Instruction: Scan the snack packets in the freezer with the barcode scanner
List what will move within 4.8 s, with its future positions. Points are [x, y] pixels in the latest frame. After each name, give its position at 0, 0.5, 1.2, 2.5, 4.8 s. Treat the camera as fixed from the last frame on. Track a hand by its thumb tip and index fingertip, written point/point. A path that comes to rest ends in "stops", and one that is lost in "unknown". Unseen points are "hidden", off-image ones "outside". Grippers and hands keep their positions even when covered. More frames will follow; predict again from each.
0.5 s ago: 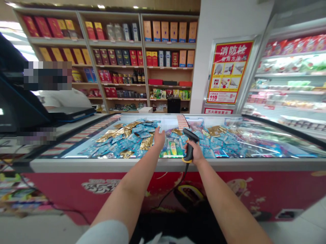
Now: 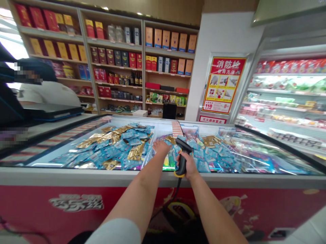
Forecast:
blue snack packet: [164, 142] [159, 142] [157, 141] hidden hidden
gold snack packet: [171, 140] [171, 140] [171, 140] [171, 140] [160, 145]
left hand: [172, 146]/[165, 142] [153, 146]/[153, 144] [153, 145]/[151, 144] [133, 134]/[129, 128] [157, 147]/[155, 144]
right hand: [181, 152]/[179, 153] [180, 154]/[177, 156] [175, 157]/[174, 161] [179, 155]/[177, 156] [176, 156]/[176, 160]

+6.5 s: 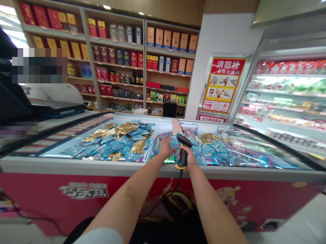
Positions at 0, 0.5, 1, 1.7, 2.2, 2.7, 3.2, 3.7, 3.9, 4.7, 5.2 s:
black and yellow barcode scanner: [183, 150] [180, 152] [180, 152] [180, 152] [181, 152] [180, 153] [181, 153] [196, 151] [192, 155] [181, 155] [179, 157]
blue snack packet: [174, 142] [166, 138] [169, 140] [169, 140] [167, 140] [160, 140] [139, 145] hidden hidden hidden hidden
blue snack packet: hidden hidden hidden hidden hidden hidden hidden hidden [174, 148] [167, 147] [163, 145]
left hand: [175, 149]/[170, 137] [168, 145]/[164, 139] [166, 143]/[165, 139] [166, 143]/[165, 139] [165, 143]/[164, 139] [157, 143]/[154, 136] [133, 145]/[135, 144] [146, 145]/[144, 140] [171, 150]/[167, 142] unknown
right hand: [182, 146]/[180, 148] [177, 149]/[175, 151] [177, 149]/[176, 151] [177, 149]/[177, 151] [179, 148]/[178, 151] [177, 149]/[176, 151] [178, 149]/[176, 150] [195, 148]/[193, 150] [189, 150]/[189, 152] [178, 151]/[178, 154] [176, 154]/[176, 157]

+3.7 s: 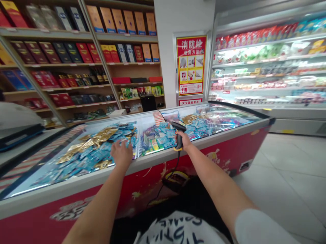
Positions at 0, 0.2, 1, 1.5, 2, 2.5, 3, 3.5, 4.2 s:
black and yellow barcode scanner: [179, 134] [176, 139] [166, 143] [165, 145] [165, 145] [165, 146] [166, 145] [173, 143] [181, 141]
blue snack packet: hidden [161, 138] [154, 139] [149, 140] [150, 139] [152, 140] [142, 139] [111, 152] [112, 159]
left hand: [131, 145]/[128, 142] [158, 142]/[152, 136] unknown
right hand: [177, 133]/[176, 135] [173, 136]/[173, 138] [163, 140]/[163, 143] [162, 143]/[163, 146] [161, 144]/[163, 148] [162, 145]/[162, 146] [162, 144]/[164, 148] [169, 140]/[170, 142] [178, 139]/[178, 141]

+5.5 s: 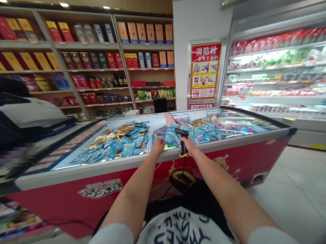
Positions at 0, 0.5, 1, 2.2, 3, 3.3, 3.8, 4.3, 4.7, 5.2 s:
black and yellow barcode scanner: [182, 141] [174, 145] [174, 145] [174, 146] [174, 146] [174, 146] [174, 146] [191, 140] [202, 134] [190, 133]
blue snack packet: [169, 138] [158, 138] [159, 137] [159, 137] [154, 136] [146, 138] [131, 142] hidden hidden hidden
left hand: [165, 142]/[164, 141] [154, 143]/[154, 141] [154, 143]/[155, 141] [155, 144]/[156, 142] [147, 141]/[148, 140] unknown
right hand: [179, 138]/[180, 141] [170, 143]/[171, 145] [170, 145]/[171, 147] [171, 146]/[171, 148] [171, 145]/[171, 148] [170, 146]/[172, 149] [171, 146]/[172, 150] [189, 138]/[189, 140] [199, 131]/[199, 133] [189, 130]/[188, 132]

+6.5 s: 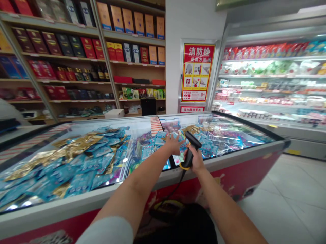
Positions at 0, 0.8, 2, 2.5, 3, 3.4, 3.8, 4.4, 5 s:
black and yellow barcode scanner: [190, 150] [190, 149] [189, 150] [220, 143] [204, 144] [188, 142] [163, 145] [183, 150] [190, 148]
bunch of blue snack packets: [206, 147] [206, 147] [206, 147] [198, 143] [193, 147] [177, 141] [149, 143] [150, 144] [152, 139]
gold snack packet: hidden [162, 139] [162, 139] [162, 139] [162, 139] [163, 142] [165, 147] [169, 154] [165, 147]
left hand: [179, 156]/[184, 142] [155, 143]/[165, 136] [167, 139]/[162, 137] [192, 141]/[185, 136] [192, 147]/[188, 138] [176, 136]/[176, 133] [156, 141]/[154, 138] [166, 156]/[164, 146] [165, 151]/[162, 141]
right hand: [189, 146]/[187, 148] [189, 146]/[187, 148] [188, 146]/[185, 149] [217, 138]/[218, 140] [200, 140]/[201, 142] [185, 137]/[186, 139] [160, 139]/[162, 140] [179, 146]/[181, 147] [188, 143]/[187, 144]

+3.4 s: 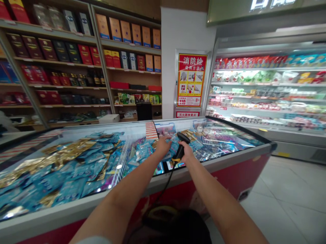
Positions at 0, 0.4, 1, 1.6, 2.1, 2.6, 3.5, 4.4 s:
black and yellow barcode scanner: [181, 146] [156, 150] [176, 155] [184, 152] [202, 144] stops
bunch of blue snack packets: [171, 146] [143, 148] [144, 149] [147, 144] [148, 145] [148, 145] [148, 145] hidden
gold snack packet: [158, 147] [160, 152] [163, 159] [159, 152] stops
bunch of gold snack packets: [189, 135] [189, 135] [189, 135] [189, 135] [185, 136] [191, 137] [189, 139] [154, 139]
left hand: [170, 141]/[170, 138] [150, 146]/[148, 143] [159, 161]/[158, 151] [159, 156]/[157, 146] [178, 139]/[173, 135] [197, 144]/[191, 137] [192, 147]/[190, 140] [155, 142]/[148, 139]
right hand: [178, 141]/[180, 143] [154, 144]/[156, 145] [173, 150]/[174, 151] [181, 148]/[181, 148] [202, 141]/[201, 142] unknown

